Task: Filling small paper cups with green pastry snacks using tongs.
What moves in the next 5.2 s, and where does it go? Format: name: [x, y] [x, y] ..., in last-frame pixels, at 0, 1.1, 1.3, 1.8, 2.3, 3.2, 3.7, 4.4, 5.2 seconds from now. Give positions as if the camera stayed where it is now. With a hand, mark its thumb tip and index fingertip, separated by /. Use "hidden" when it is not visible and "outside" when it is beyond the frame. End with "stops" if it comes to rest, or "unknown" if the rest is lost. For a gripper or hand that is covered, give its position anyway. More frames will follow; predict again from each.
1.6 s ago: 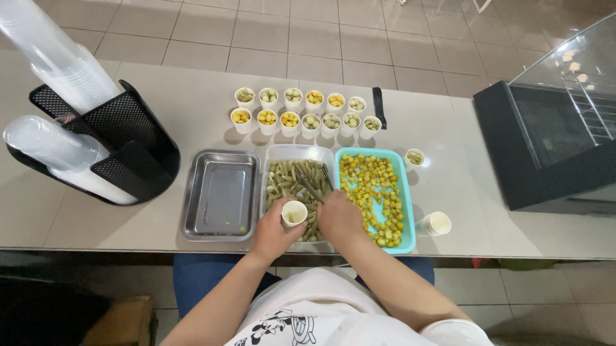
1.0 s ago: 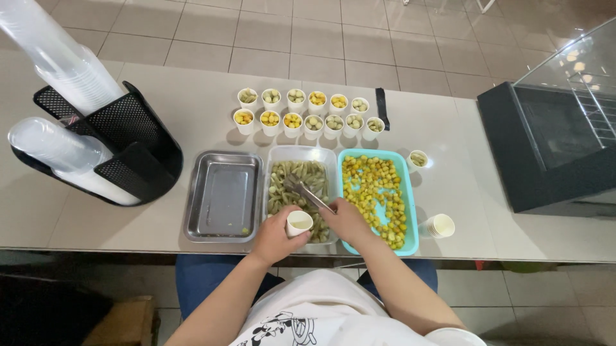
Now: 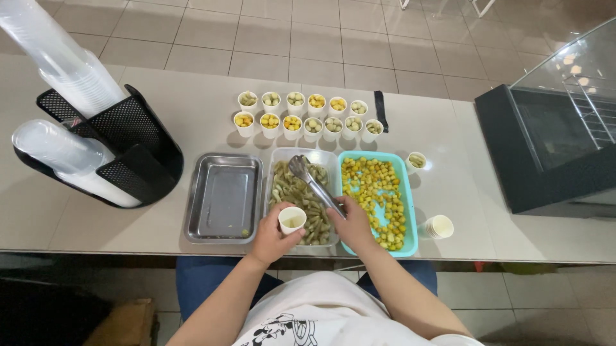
small white paper cup: [292, 220] [292, 218] [293, 219] [297, 224] [299, 231] [297, 227] [295, 221] [293, 220] [292, 214]
metal serving tongs: [317, 187] [330, 187] [321, 197] [320, 203] [305, 198] [318, 193] [325, 189] [326, 201] [332, 192]
left hand: [303, 230]/[294, 209] [305, 227]/[291, 206] [306, 227]/[292, 205] [310, 234]/[297, 212] [308, 244]/[302, 221] [308, 239]/[299, 218] [307, 232]/[295, 207] [306, 229]/[294, 206] [303, 223]/[291, 199]
right hand: [328, 211]/[333, 204] [345, 213]/[351, 199] [333, 215]/[345, 202] [326, 218]/[342, 231] [308, 202]/[305, 209] [331, 213]/[336, 206] [342, 215]/[345, 202] [337, 219]/[344, 202] [352, 215]/[349, 199]

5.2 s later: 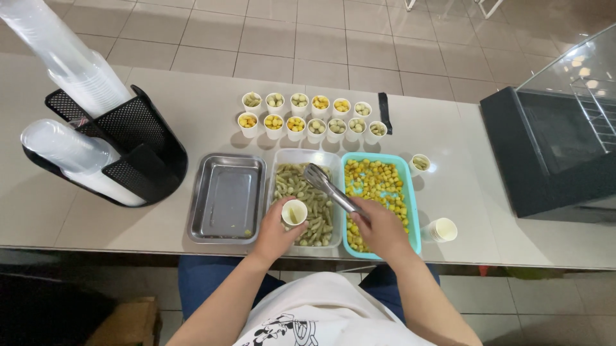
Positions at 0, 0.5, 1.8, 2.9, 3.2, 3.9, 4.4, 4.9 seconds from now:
metal serving tongs: [334, 192] [327, 216] [331, 203] [305, 204] [302, 200] [326, 183] [329, 177] [333, 218]
right hand: [353, 215]/[351, 199] [346, 236]/[341, 217] [336, 227]/[338, 229] [309, 209]/[307, 224] [306, 206]/[300, 217] [333, 207]/[342, 193] [338, 205]/[346, 188] [359, 231]/[352, 220]

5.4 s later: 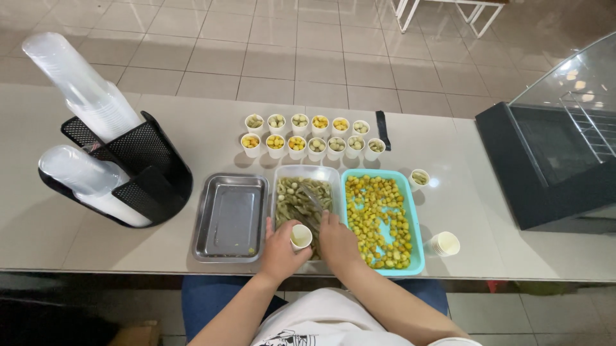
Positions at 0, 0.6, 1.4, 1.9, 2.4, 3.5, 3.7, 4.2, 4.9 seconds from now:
metal serving tongs: [313, 207] [311, 207] [335, 206] [327, 230] [314, 208] [337, 210] [336, 210] [337, 211] [328, 209]
right hand: [330, 234]/[329, 211] [320, 229]/[328, 225] [343, 234]/[353, 221] [348, 252]/[345, 229] [330, 236]/[332, 213] [345, 230]/[350, 232] [344, 230]/[348, 229] [337, 236]/[344, 224] [342, 230]/[343, 225]

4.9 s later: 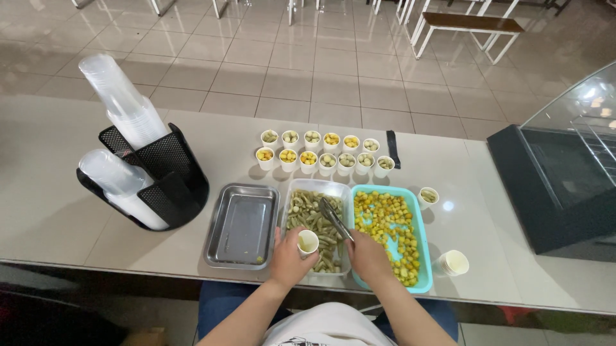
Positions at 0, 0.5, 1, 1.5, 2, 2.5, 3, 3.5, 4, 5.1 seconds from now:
metal serving tongs: [336, 220] [334, 235] [342, 228] [331, 252] [315, 231] [317, 231] [318, 233] [331, 222] [340, 222] [314, 215]
right hand: [348, 241]/[350, 236] [353, 254]/[345, 243] [354, 243]/[360, 248] [337, 259]/[353, 267] [319, 236]/[318, 247] [320, 236]/[322, 252] [324, 238]/[325, 253] [337, 242]/[339, 243] [349, 240]/[357, 243] [320, 229]/[326, 235]

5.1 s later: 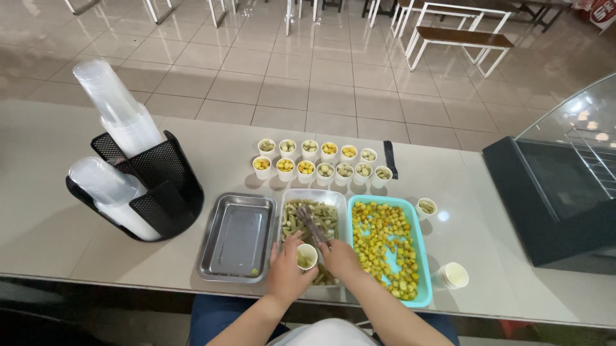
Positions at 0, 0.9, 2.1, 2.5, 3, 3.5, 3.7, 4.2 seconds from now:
metal serving tongs: [313, 228] [337, 249] [318, 229] [335, 237] [336, 223] [342, 223] [342, 222] [342, 228]
right hand: [320, 243]/[325, 249] [351, 259]/[360, 268] [329, 251]/[335, 246] [349, 255]/[359, 246] [343, 243]/[354, 238] [351, 246]/[356, 232] [360, 243]/[356, 231] [354, 245]/[356, 235]

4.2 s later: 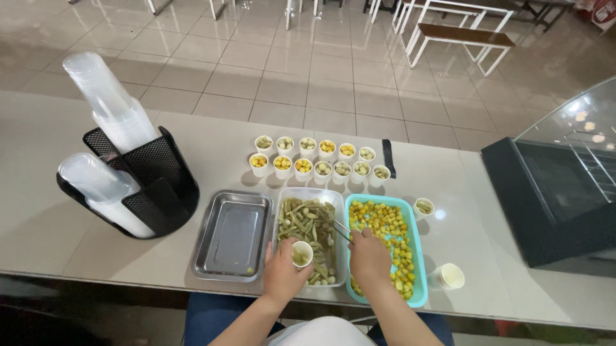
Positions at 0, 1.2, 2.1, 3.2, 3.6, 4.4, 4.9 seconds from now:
metal serving tongs: [340, 229] [339, 257] [317, 235] [345, 228] [340, 261] [317, 237] [340, 235]
right hand: [351, 246]/[353, 236] [361, 274]/[359, 261] [333, 272]/[331, 246] [353, 251]/[360, 238] [348, 281]/[350, 253] [324, 259]/[324, 237] [351, 256]/[358, 240]

